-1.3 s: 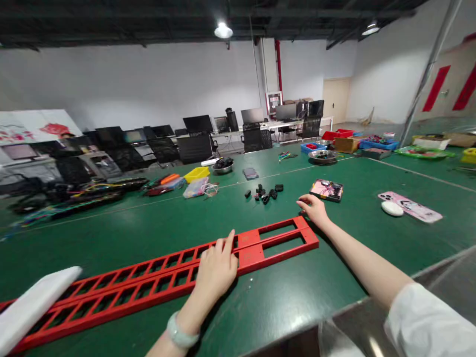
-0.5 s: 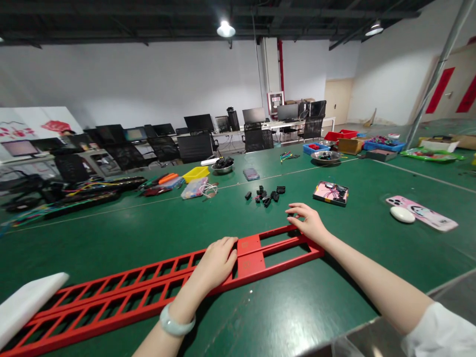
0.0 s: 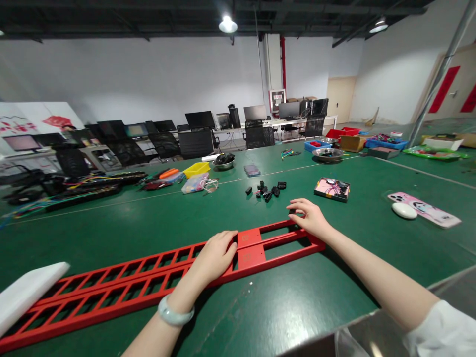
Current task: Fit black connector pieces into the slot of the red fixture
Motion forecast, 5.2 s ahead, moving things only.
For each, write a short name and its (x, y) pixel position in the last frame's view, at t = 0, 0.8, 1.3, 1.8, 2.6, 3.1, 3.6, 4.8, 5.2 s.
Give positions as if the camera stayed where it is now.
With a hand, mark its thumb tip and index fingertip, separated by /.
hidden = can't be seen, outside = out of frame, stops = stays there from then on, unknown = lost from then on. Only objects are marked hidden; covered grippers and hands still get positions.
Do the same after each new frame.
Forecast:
black connector piece: (299, 211) (291, 215) (266, 229) stops
right hand: (291, 216)/(286, 210) (290, 222)/(285, 212) (267, 236)/(260, 217) (270, 241)/(264, 225) (270, 240)/(263, 224) (269, 242)/(263, 224) (268, 242)/(263, 223) (268, 242)/(264, 226) (269, 242)/(263, 227)

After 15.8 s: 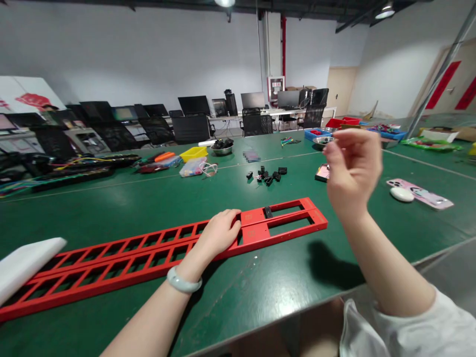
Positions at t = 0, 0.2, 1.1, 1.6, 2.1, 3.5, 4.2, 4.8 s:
smartphone in pink case: (420, 192) (420, 192) (420, 192) (435, 183) (449, 174) (420, 198) (427, 198) (395, 205)
right hand: (338, 149)/(337, 135) (288, 163)/(284, 165) unknown

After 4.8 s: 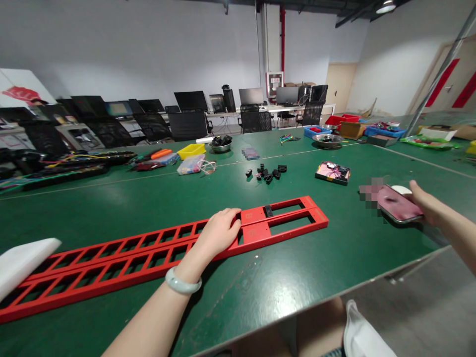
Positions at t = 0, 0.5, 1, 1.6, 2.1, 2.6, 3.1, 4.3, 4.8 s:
smartphone in pink case: (395, 203) (377, 198) stops
right hand: (409, 183)/(393, 198) (391, 182)/(383, 195) (396, 187)/(386, 186) (396, 189)/(386, 187) (387, 190)/(378, 189) (405, 191)/(390, 194) (393, 192)/(382, 192) (410, 192)/(400, 193) (385, 191)/(377, 186)

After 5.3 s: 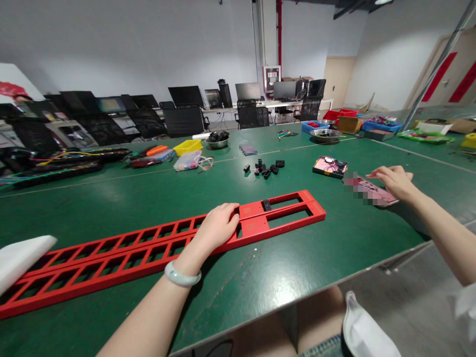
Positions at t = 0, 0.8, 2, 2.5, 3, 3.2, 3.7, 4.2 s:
smartphone in pink case: (372, 191) (372, 191) (364, 186) (367, 186) (371, 186) stops
black connector piece: hidden hidden hidden hidden (274, 169) (277, 166) (275, 199) (273, 202)
right hand: (377, 174)/(371, 175) (374, 175)/(367, 176) (362, 194)/(364, 171) (302, 169)/(305, 168) (273, 174)/(274, 171) (275, 173)/(276, 168) (278, 209)/(267, 195) (273, 211)/(266, 199)

